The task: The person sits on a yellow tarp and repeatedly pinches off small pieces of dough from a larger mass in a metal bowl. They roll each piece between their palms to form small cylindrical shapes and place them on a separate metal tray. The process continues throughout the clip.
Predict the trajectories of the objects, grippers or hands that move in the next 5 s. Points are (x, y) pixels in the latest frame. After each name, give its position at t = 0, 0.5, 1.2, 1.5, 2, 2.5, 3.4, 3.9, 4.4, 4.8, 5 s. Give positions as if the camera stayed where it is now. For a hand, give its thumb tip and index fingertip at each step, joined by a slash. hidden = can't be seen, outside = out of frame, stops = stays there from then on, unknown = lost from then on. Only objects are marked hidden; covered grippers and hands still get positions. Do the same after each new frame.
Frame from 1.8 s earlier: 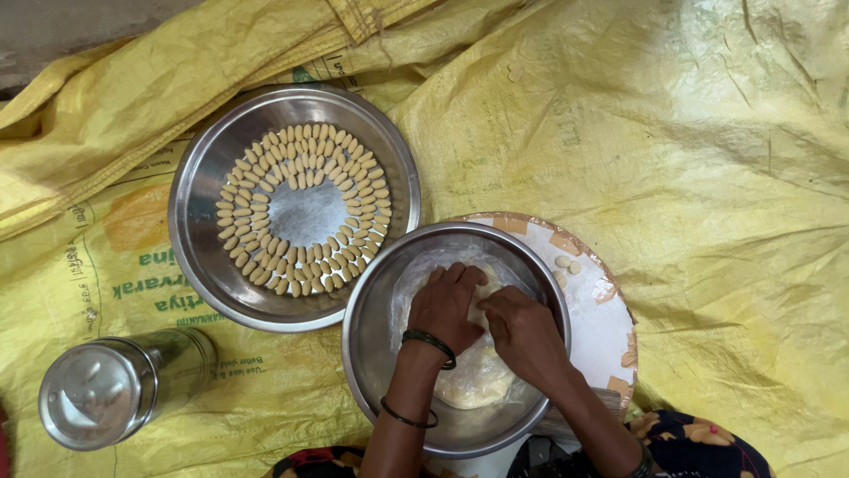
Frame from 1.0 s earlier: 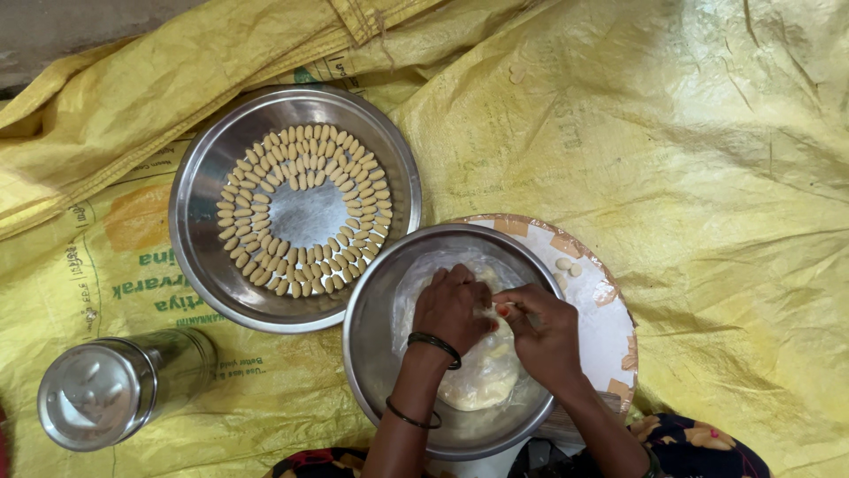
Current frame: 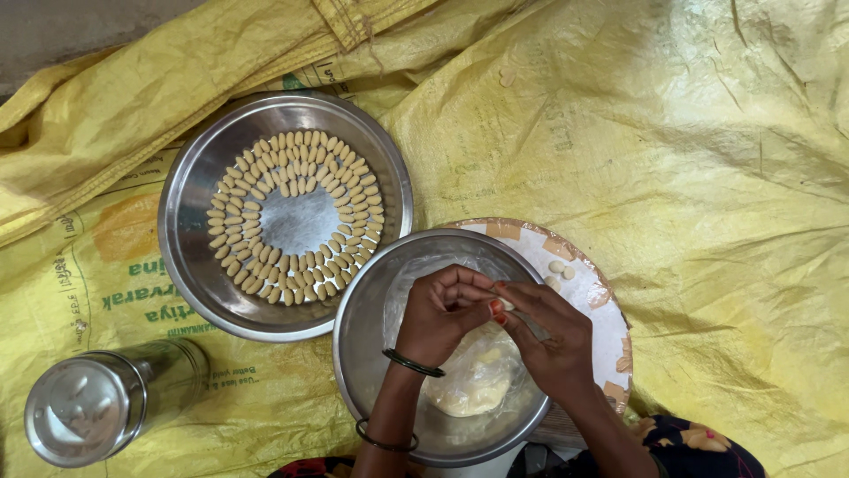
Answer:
small dough piece: (504, 304) (513, 323) (536, 299) (507, 313) hidden hidden (443, 324) hidden hidden hidden (443, 317)
left hand: (496, 306)/(491, 288) (496, 319)/(474, 300) (489, 315)/(498, 314) (480, 322)/(481, 318) (428, 259)/(494, 245) (365, 263)/(443, 219) (360, 270)/(445, 219) (379, 265)/(463, 225) (373, 266)/(458, 221) stops
right hand: (500, 317)/(500, 286) (506, 327)/(502, 308) (548, 299)/(520, 302) (519, 315)/(511, 298) (476, 342)/(469, 311) (448, 398)/(426, 341) (467, 372)/(447, 323) (461, 374)/(457, 314) (463, 381)/(437, 338) (460, 378)/(437, 336) (458, 356)/(454, 307)

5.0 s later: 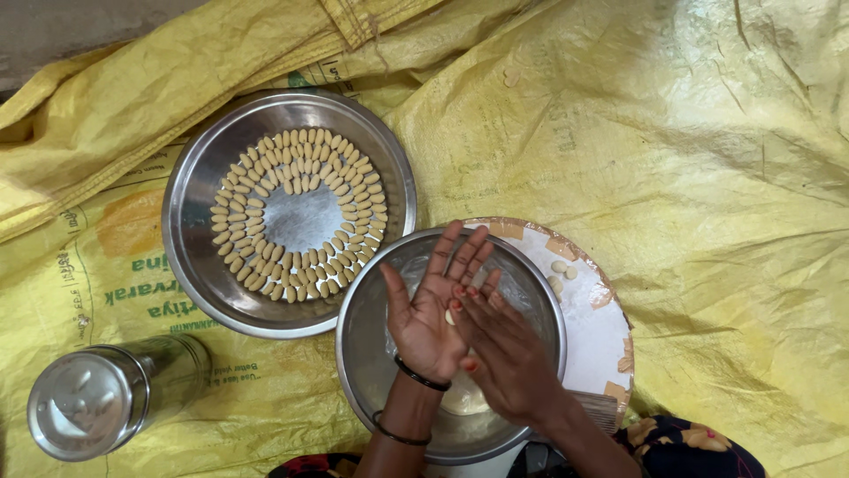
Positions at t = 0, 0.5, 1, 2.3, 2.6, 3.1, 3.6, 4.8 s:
left hand: (377, 267)/(459, 223) (380, 264)/(462, 225) (367, 263)/(448, 217) (407, 272)/(476, 233) (416, 266)/(477, 228) (419, 248)/(474, 213) (434, 223)/(480, 193) (476, 280)/(533, 247)
right hand: (464, 357)/(460, 308) (459, 377)/(443, 327) (463, 368)/(442, 326) (469, 371)/(475, 310) (483, 347)/(481, 294) (475, 351)/(471, 300) (515, 322)/(499, 274) (536, 381)/(537, 318)

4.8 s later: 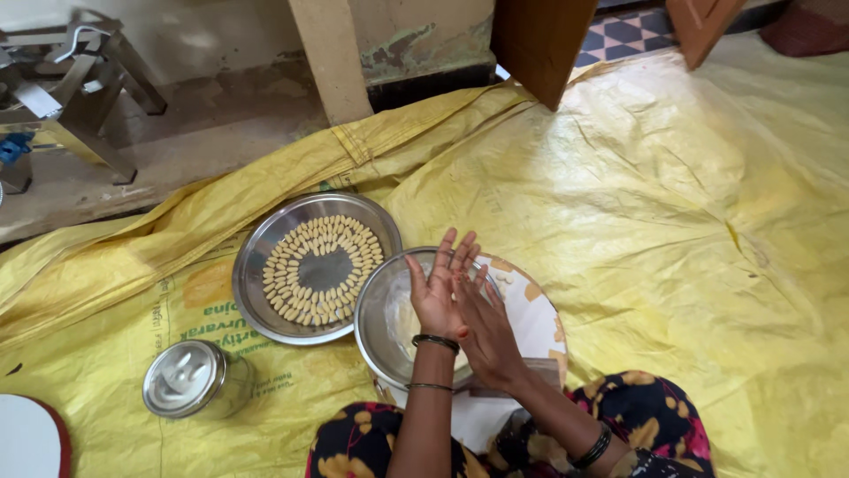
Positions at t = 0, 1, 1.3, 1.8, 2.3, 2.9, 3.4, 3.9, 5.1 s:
small dough piece: hidden (472, 323) (507, 300) (555, 268) (535, 282) (527, 285) stops
left hand: (405, 259)/(455, 231) (409, 270)/(470, 242) (409, 268)/(468, 241) (409, 262)/(447, 242) (440, 275)/(443, 257) (441, 332)/(442, 305) (445, 348)/(437, 306) (442, 342)/(440, 303) (450, 328)/(439, 299)
right hand: (457, 330)/(457, 282) (479, 364)/(478, 311) (471, 351)/(465, 329) (555, 274)/(553, 256) (539, 285)/(532, 274) (543, 274)/(533, 262) (460, 329)/(443, 310) (455, 319)/(444, 313) (460, 320)/(452, 313)

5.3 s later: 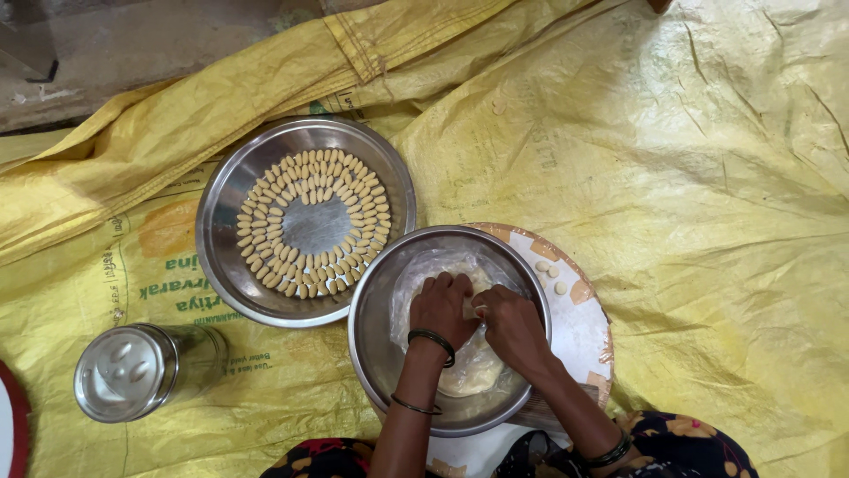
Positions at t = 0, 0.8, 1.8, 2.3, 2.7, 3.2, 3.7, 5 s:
small dough piece: hidden (474, 305) (498, 295) (505, 290) (503, 288) (502, 292) (507, 296) hidden
left hand: (477, 319)/(467, 294) (476, 321)/(465, 292) (483, 295)/(493, 284) (493, 292)/(499, 279) (492, 291)/(496, 281) (495, 293)/(487, 271) (506, 301)/(493, 261) (405, 261)/(455, 235)
right hand: (488, 310)/(477, 305) (485, 305)/(470, 290) (505, 300)/(505, 286) (509, 297)/(505, 280) (516, 287)/(505, 284) (507, 303)/(500, 285) (506, 296)/(502, 287) (454, 349)/(450, 317)

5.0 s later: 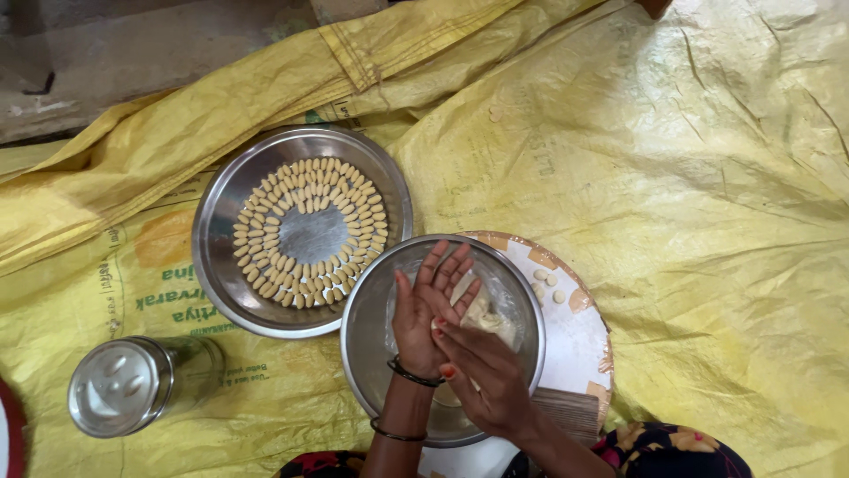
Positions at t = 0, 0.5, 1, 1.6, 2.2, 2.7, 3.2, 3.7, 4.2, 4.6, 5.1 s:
left hand: (395, 272)/(447, 244) (377, 281)/(449, 242) (367, 282)/(441, 238) (371, 282)/(445, 240) (366, 283)/(439, 237) (369, 281)/(441, 239) (360, 286)/(433, 240) (375, 283)/(447, 245) (362, 283)/(433, 242) stops
right hand: (446, 361)/(441, 329) (450, 366)/(443, 322) (448, 385)/(425, 342) (449, 365)/(446, 316) (452, 358)/(444, 313) (441, 389)/(430, 334) (449, 365)/(434, 329) (441, 390)/(436, 321) (459, 384)/(422, 340) (466, 378)/(422, 340) (455, 349)/(440, 307)

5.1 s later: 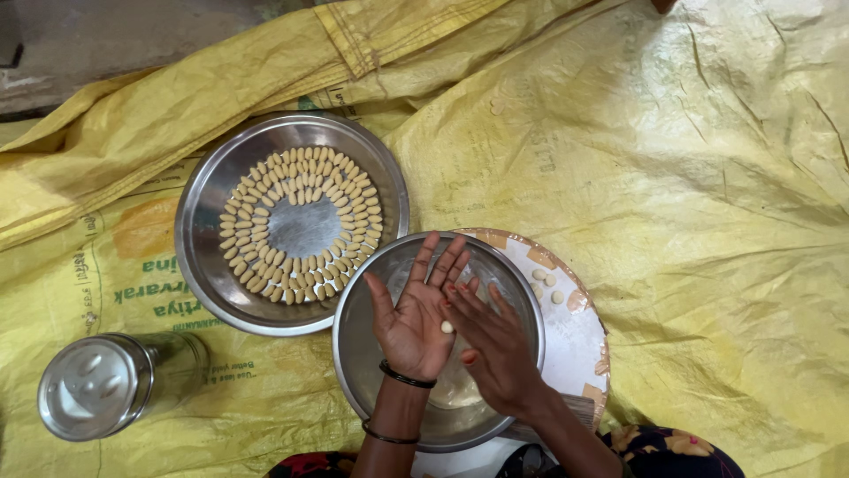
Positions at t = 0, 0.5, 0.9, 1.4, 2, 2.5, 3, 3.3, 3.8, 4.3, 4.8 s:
small dough piece: (447, 327) (503, 303) (562, 284) (555, 278) (551, 281) stops
left hand: (362, 277)/(437, 235) (376, 277)/(446, 242) (383, 278)/(447, 244) (384, 275)/(444, 243) (444, 270)/(453, 272) (451, 324)/(457, 301) (448, 328)/(460, 302) (451, 330)/(461, 304) (456, 330)/(462, 308) (457, 332)/(463, 310) (470, 334)/(461, 303)
right hand: (461, 347)/(444, 302) (499, 308)/(499, 296) (560, 281)/(564, 285) (557, 294)/(551, 280) (534, 293)/(533, 287) (467, 333)/(460, 308) (472, 321)/(464, 314) (476, 321)/(467, 308) stops

